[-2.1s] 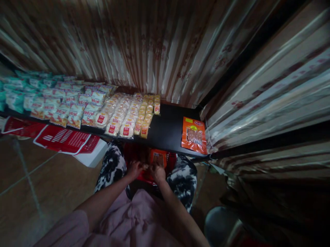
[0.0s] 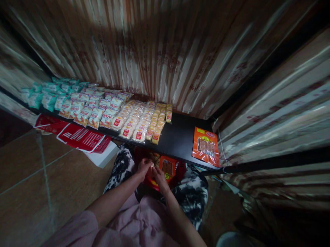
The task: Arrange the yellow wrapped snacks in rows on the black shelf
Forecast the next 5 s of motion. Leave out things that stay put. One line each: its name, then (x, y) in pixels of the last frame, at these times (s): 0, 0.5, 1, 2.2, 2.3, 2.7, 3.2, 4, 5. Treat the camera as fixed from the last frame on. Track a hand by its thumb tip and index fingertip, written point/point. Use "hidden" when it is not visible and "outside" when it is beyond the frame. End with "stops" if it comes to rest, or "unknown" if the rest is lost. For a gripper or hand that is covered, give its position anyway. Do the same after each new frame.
small yellow wrapped snack: (153, 167) (153, 161) (156, 164) (157, 166) (157, 165) (159, 164) (165, 161) (165, 158) (170, 153)
left hand: (152, 163)/(150, 159) (151, 158)/(150, 151) (154, 158)/(152, 155) (155, 160)/(153, 158) (154, 159)/(154, 157) (157, 158)/(155, 154) (164, 155)/(160, 154) (163, 157)/(160, 153) (169, 151)/(166, 149)

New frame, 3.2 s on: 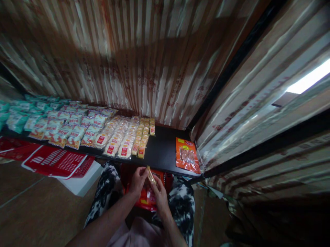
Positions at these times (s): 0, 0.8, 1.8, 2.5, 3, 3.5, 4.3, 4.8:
small yellow wrapped snack: (151, 176) (150, 172) (155, 166) (153, 165) (154, 167) (156, 167) (156, 164) (153, 161)
left hand: (149, 169)/(146, 169) (148, 172)/(146, 167) (154, 165)/(152, 163) (151, 165)/(150, 162) (154, 170)/(149, 159) (155, 168)/(151, 169) (150, 167)/(150, 170) (150, 164)/(152, 168)
right hand: (152, 181)/(152, 175) (153, 178)/(153, 173) (155, 172)/(158, 168) (153, 172)/(156, 167) (160, 168)/(163, 164) (161, 164)/(164, 160) (153, 168)/(159, 160) (157, 167)/(158, 163)

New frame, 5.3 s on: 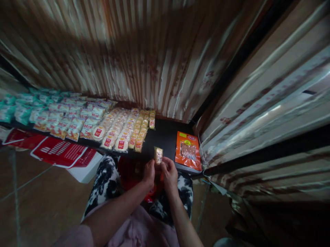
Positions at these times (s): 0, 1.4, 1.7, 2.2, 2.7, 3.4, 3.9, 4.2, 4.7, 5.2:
small yellow wrapped snack: (158, 155) (155, 145) (157, 141) (154, 131) (153, 126) (151, 124) stops
left hand: (154, 159)/(157, 162) (153, 153)/(154, 148) (153, 151)/(155, 145) (155, 140)/(156, 137) (155, 135)/(156, 132) (154, 135)/(153, 129) (155, 137)/(154, 130) (154, 139)/(153, 129) stops
right hand: (162, 162)/(163, 159) (157, 151)/(158, 148) (157, 148)/(157, 145) (156, 139)/(156, 137) (155, 132)/(154, 132) (153, 129)/(154, 127) (154, 129)/(157, 126) (157, 125)/(156, 123) (154, 125)/(154, 123) (153, 125)/(154, 123)

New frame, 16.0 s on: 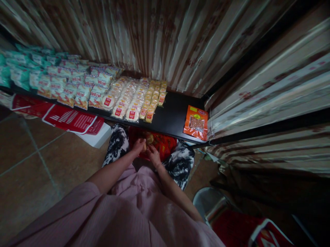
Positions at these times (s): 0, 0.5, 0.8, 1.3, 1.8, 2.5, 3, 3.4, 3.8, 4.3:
small yellow wrapped snack: (147, 145) (146, 143) (148, 140) (152, 142) (154, 144) (153, 145) (153, 143) stops
left hand: (145, 140)/(145, 140) (146, 136)/(146, 139) (148, 136)/(149, 139) (152, 136)/(151, 141) (150, 138)/(151, 140) (152, 139)/(151, 141) (150, 139)/(150, 140) (150, 140)/(149, 141) (148, 138)/(152, 141) (148, 139)/(149, 140)
right hand: (148, 150)/(147, 146) (147, 145)/(147, 144) (150, 144)/(148, 145) (152, 147)/(153, 142) (153, 148)/(155, 142) (152, 148)/(155, 141) (154, 148)/(156, 143) (154, 149)/(156, 143) (156, 150)/(156, 143) (152, 152)/(151, 143)

